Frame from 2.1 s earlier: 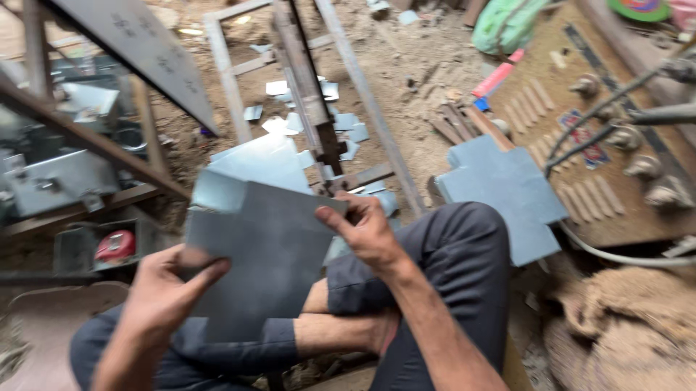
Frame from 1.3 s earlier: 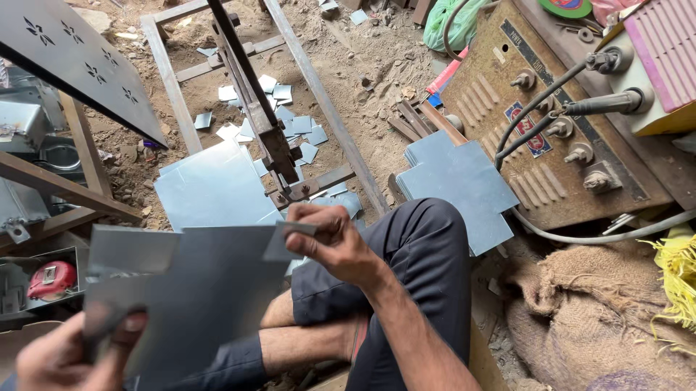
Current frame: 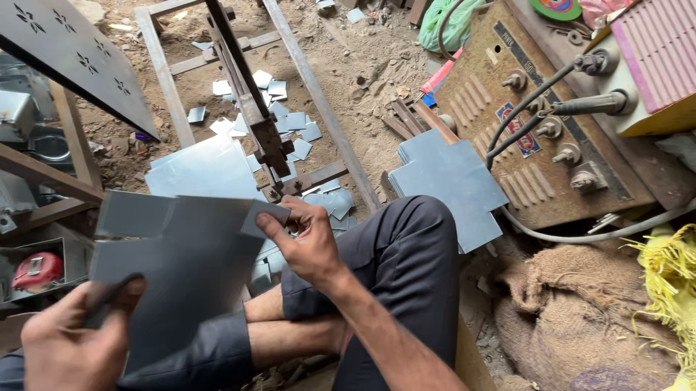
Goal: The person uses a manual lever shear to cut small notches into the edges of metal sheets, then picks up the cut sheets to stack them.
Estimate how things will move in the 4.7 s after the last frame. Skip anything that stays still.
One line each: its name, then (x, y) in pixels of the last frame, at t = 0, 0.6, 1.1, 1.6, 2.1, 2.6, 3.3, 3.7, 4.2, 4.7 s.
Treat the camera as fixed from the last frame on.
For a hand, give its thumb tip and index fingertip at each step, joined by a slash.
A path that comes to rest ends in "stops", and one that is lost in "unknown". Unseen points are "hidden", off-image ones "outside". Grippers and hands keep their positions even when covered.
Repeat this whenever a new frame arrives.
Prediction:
notched metal sheet: (176, 277) (173, 328) (203, 292) (139, 315) (230, 279) (171, 282) (189, 277) (238, 246) (225, 251) (207, 252)
small square metal offcut: (264, 220) (267, 278) (256, 237) (262, 254) (294, 205) (277, 231) (273, 220) (289, 202) (296, 202) (297, 205)
left hand: (144, 286)/(136, 288) (118, 336)/(114, 322) (164, 339)/(158, 313) (79, 321)/(81, 306) (210, 328)/(207, 296) (121, 287)/(124, 277) (147, 292)/(142, 299) (212, 293)/(212, 266) (203, 282)/(210, 258) (173, 272)/(172, 265)
right hand: (257, 220)/(262, 230) (269, 282)/(275, 285) (247, 241)/(251, 254) (251, 266)/(257, 276) (271, 215)/(264, 225) (269, 244)/(268, 249) (274, 224)/(283, 236) (278, 207)/(275, 218) (287, 205)/(279, 218) (291, 213)/(286, 218)

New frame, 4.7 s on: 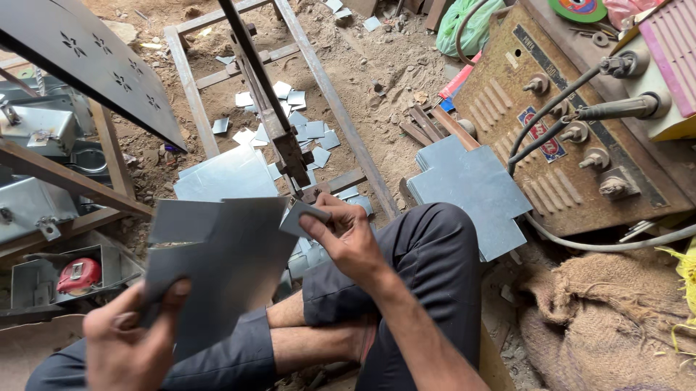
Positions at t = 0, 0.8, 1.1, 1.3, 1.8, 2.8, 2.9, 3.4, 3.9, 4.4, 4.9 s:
notched metal sheet: (215, 269) (239, 259) (229, 241) (210, 247) (252, 250) (264, 248) (262, 246) (227, 266) (252, 267) (273, 274) (276, 281)
left hand: (182, 290)/(181, 282) (220, 294)/(211, 279) (204, 279)/(190, 269) (188, 276)/(175, 265) (224, 259)/(219, 259) (253, 246)/(240, 247) (253, 246)/(241, 246) (204, 269)/(205, 249) (201, 267)/(223, 258) (150, 311)/(149, 294) (161, 305)/(163, 286)
right hand: (297, 229)/(292, 233) (291, 217)/(294, 231) (289, 220)/(292, 208) (311, 207)/(311, 214) (328, 194)/(319, 193) (288, 234)/(303, 233) (288, 234)/(299, 228) (343, 190)/(309, 188) (318, 215)/(299, 226) (319, 221)/(314, 231) (317, 223)/(307, 231)

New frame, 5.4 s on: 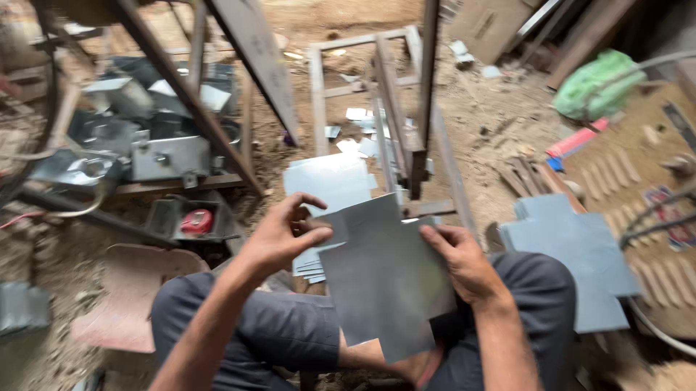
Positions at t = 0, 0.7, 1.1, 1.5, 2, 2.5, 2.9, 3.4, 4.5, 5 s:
notched metal sheet: (383, 277) (389, 283) (384, 287) (384, 285) (393, 286) (412, 242) (410, 223) (401, 162) (399, 147) (398, 146)
shear lever handle: (428, 74) (428, 74) (428, 74) (428, 74) (428, 74) (428, 74) (428, 74) outside (508, 136) (536, 206)
left hand: (330, 234)/(322, 215) (336, 262)/(324, 244) (326, 268)/(313, 249) (323, 266)/(306, 255) (319, 245)/(299, 231) (356, 236)/(349, 232) (373, 211)/(371, 217) (370, 168)/(367, 174) (369, 157)/(364, 161) (369, 158)/(364, 162)
right hand: (424, 229)/(413, 239) (417, 231)/(411, 248) (409, 235)/(409, 247) (405, 234)/(405, 254) (423, 234)/(416, 246) (456, 210)/(448, 216) (496, 167)/(489, 172) outside (548, 93)/(479, 151) (549, 176)/(488, 209)

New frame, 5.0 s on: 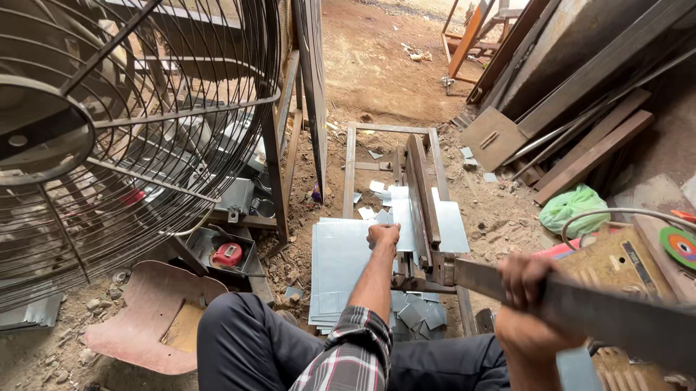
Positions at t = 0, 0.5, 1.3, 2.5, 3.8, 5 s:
notched metal sheet: (426, 223) (425, 227) (427, 222) (403, 262) (379, 325) (378, 311)
shear lever handle: (565, 306) (520, 351) (486, 372) (505, 174) (487, 196) (487, 196)
left hand: (400, 227)/(394, 229) (400, 228)/(392, 231) (399, 234)/(383, 234) (369, 250)/(367, 253) (325, 269)/(349, 290) (318, 270)/(350, 287)
right hand: (579, 291)/(531, 301) (566, 364)/(522, 367) outside (543, 140)/(526, 124) (435, 308)/(427, 304) (443, 300)/(434, 304)

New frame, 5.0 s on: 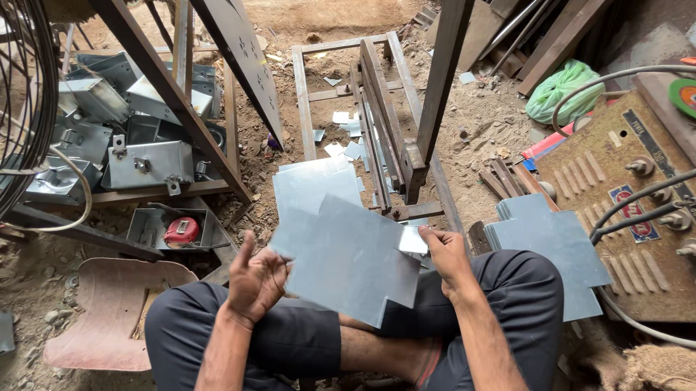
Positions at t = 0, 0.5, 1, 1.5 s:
notched metal sheet: (346, 258) (303, 232) (308, 235) (317, 235)
left hand: (256, 232)/(306, 241) (254, 235)/(286, 229) (251, 233)/(282, 225) (286, 240)/(289, 242)
right hand: (420, 229)/(413, 235) (366, 255)/(363, 259) (361, 264)/(355, 262) (366, 246)/(368, 265)

